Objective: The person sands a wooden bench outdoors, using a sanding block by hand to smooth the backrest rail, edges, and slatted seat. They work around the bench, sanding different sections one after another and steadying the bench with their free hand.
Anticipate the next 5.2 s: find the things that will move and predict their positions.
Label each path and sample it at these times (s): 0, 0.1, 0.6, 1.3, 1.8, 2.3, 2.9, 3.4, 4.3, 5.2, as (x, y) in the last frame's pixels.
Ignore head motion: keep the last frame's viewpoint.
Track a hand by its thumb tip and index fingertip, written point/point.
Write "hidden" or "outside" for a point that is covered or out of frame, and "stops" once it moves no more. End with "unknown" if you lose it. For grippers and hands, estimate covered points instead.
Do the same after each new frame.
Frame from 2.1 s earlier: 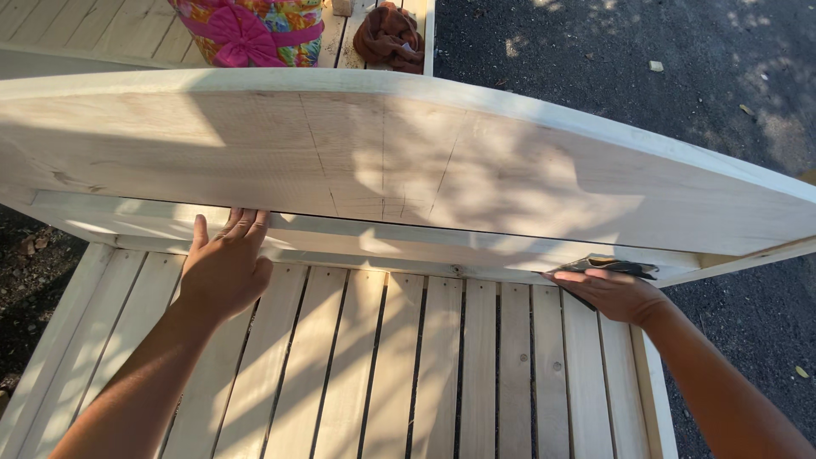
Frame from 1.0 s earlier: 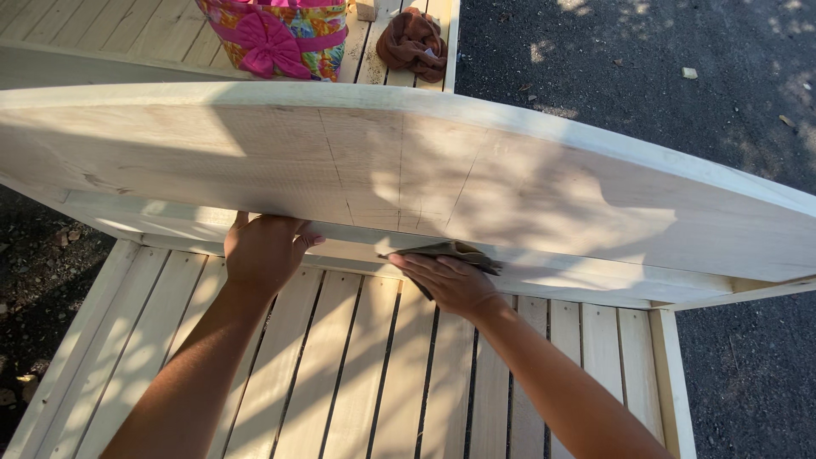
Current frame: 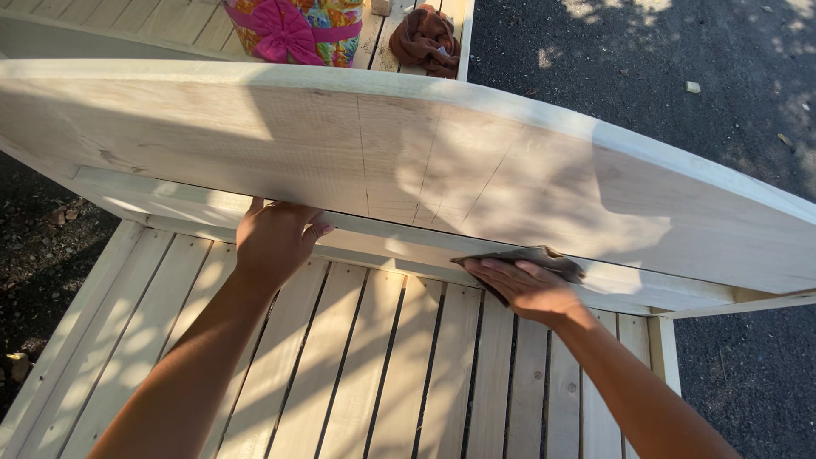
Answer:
folded black sandpaper: (525, 268) (626, 293) (452, 254) (445, 256) (425, 246) (637, 321) (631, 307) (564, 299) (529, 292) (571, 304)
left hand: (326, 228)/(319, 223) (324, 228)/(319, 225) (320, 229)/(317, 213) (322, 225)/(313, 213) (317, 226)/(309, 215) (314, 226)/(306, 213) (449, 288)/(421, 255) (436, 293)/(414, 255) (430, 286)/(410, 249) (430, 295)/(417, 246)
right hand: (498, 285)/(479, 262) (580, 302)/(557, 281) (436, 278)/(414, 259) (432, 278)/(408, 257) (411, 271)/(386, 249) (586, 331)/(602, 299) (641, 297)/(639, 314) (622, 280)/(645, 310) (584, 278)/(590, 292) (590, 282)/(624, 310)

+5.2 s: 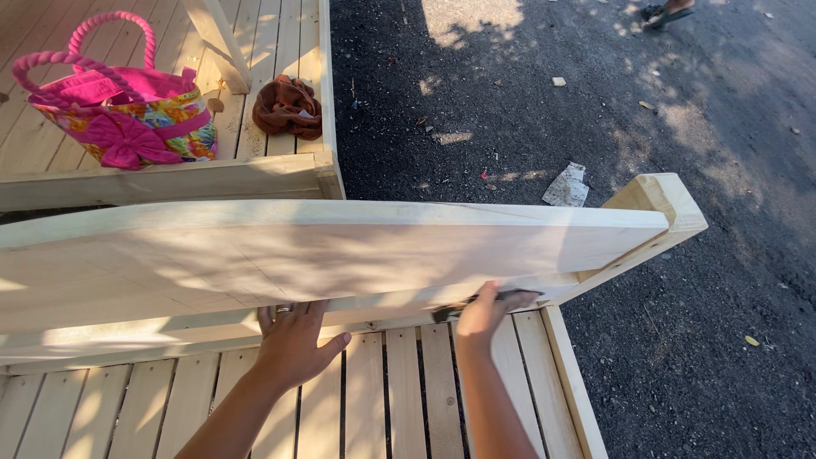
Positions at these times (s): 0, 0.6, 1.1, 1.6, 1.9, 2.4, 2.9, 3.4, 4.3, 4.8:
folded black sandpaper: (487, 305) (525, 300) (508, 301) (512, 307) (511, 310) (514, 322) (481, 312) (442, 307) (564, 318) (554, 312)
left hand: (347, 339)/(325, 294) (345, 343)/(330, 289) (337, 350)/(326, 295) (337, 347)/(323, 295) (334, 348)/(319, 296) (332, 353)/(316, 299) (332, 353)/(317, 297) (331, 353)/(320, 293) (336, 358)/(326, 310) (271, 372)/(284, 303)
right hand: (493, 280)/(535, 295) (539, 276)/(567, 293) (523, 279)/(556, 299) (537, 299)/(525, 293) (549, 303)/(529, 289) (559, 316)/(539, 297) (510, 302)/(514, 300) (444, 296)/(492, 299) (511, 280)/(524, 261) (512, 279)/(525, 257)

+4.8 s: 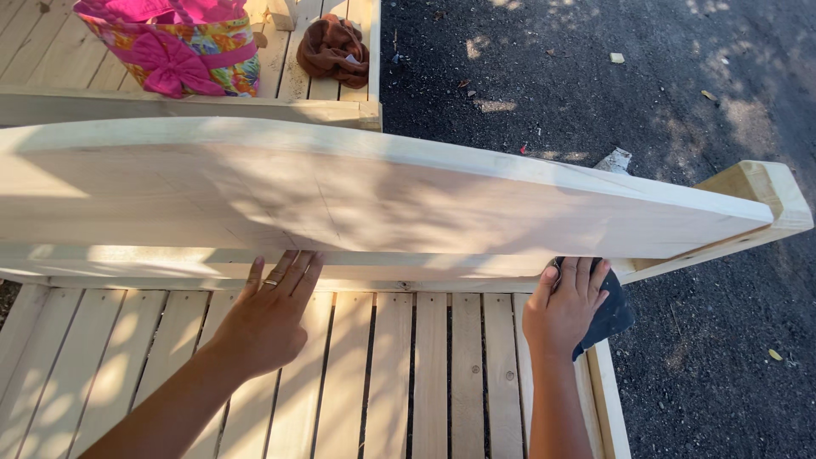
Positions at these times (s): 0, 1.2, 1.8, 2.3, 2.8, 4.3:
folded black sandpaper: (592, 306) (263, 251) (419, 283) (573, 296) (516, 294) (571, 308)
left hand: (293, 326)/(311, 258) (183, 382)/(142, 335) (245, 384)/(233, 326) (277, 383)/(275, 321) (355, 319)/(352, 269) (371, 319)/(353, 268)
right hand: (551, 265)/(568, 244) (247, 279)/(213, 259) (371, 287)/(385, 252) (527, 285)/(544, 258) (477, 291)/(483, 262) (526, 288)/(540, 280)

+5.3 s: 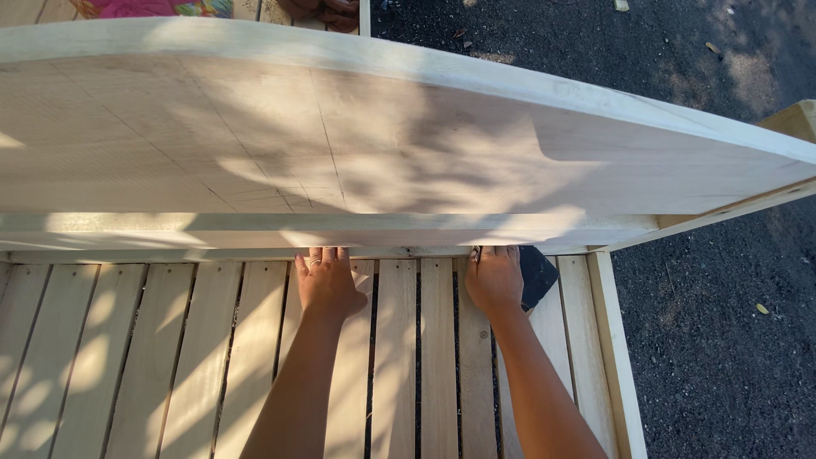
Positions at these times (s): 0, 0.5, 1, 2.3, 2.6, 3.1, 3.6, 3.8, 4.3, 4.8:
folded black sandpaper: (520, 274) (516, 279) (557, 279) (512, 266) (506, 265) (492, 270) (483, 262) (488, 262) (486, 259) (352, 330)
left hand: (356, 296)/(337, 237) (355, 295)/(340, 241) (354, 298)/(341, 239) (353, 294)/(340, 238) (352, 292)/(340, 238) (353, 296)/(340, 238) (352, 291)/(337, 233) (351, 292)/(338, 236) (354, 285)/(338, 232) (323, 299)/(335, 278)
right hand: (475, 265)/(488, 249) (474, 264)/(489, 235) (517, 261)/(543, 238) (469, 245)/(475, 223) (461, 252)/(466, 230) (438, 269)/(455, 235) (432, 258)/(455, 236) (432, 260)/(457, 228) (430, 258)/(456, 226) (365, 288)/(344, 295)

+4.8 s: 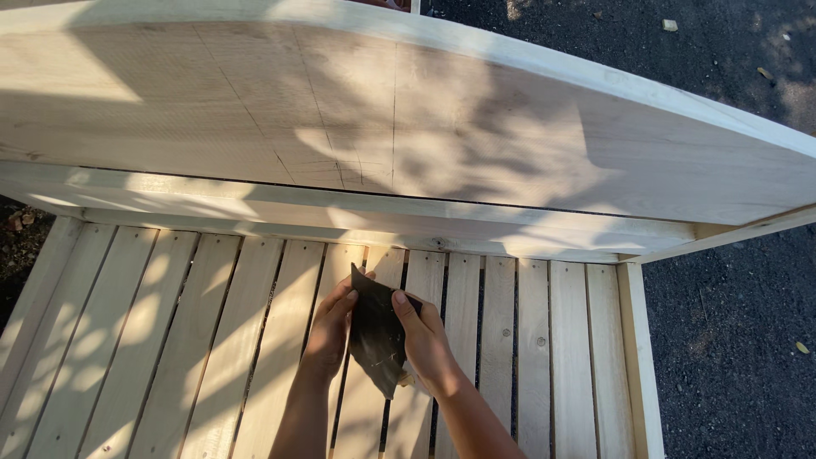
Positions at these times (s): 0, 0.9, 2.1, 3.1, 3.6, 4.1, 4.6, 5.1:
folded black sandpaper: (379, 330) (245, 243) (257, 246) (368, 259) (272, 246) (414, 254) (184, 241) (185, 234)
left hand: (353, 297)/(365, 278) (282, 236)/(234, 211) (298, 255)/(286, 223) (395, 277)/(387, 241) (311, 246)/(307, 224) (433, 265)/(432, 233) (236, 237)/(212, 213) (229, 227)/(217, 225)
right hand: (397, 290)/(375, 295) (353, 259)/(349, 252) (455, 274)/(450, 269) (471, 290)/(461, 276) (476, 281)/(464, 267) (443, 282)/(430, 273) (313, 263)/(312, 221) (301, 252)/(310, 231)

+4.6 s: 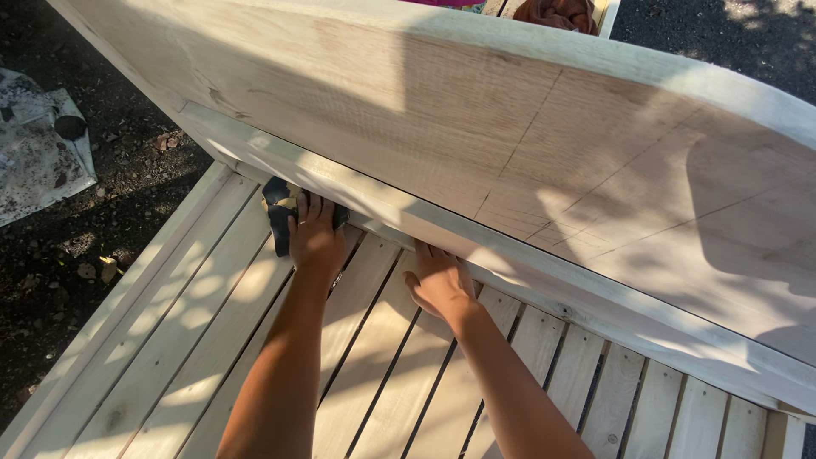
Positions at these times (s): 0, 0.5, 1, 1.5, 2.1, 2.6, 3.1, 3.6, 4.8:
folded black sandpaper: (298, 213) (299, 205) (338, 230) (307, 219) (320, 214) (490, 281) (585, 322) (761, 186) (813, 232)
left hand: (342, 224)/(329, 194) (339, 211)/(328, 205) (347, 241)/(356, 215) (327, 235)/(320, 202) (343, 233)/(339, 209) (501, 301)/(508, 267) (575, 298)/(579, 282) (747, 105)/(732, 140) (625, 76)/(581, 107)
right hand: (406, 275)/(419, 233) (398, 259)/(411, 239) (393, 260)/(403, 225) (393, 262)/(408, 236) (396, 259)/(407, 244) (515, 326)/(509, 311) (642, 327)/(586, 240) outside/(750, 157) (741, 233)/outside

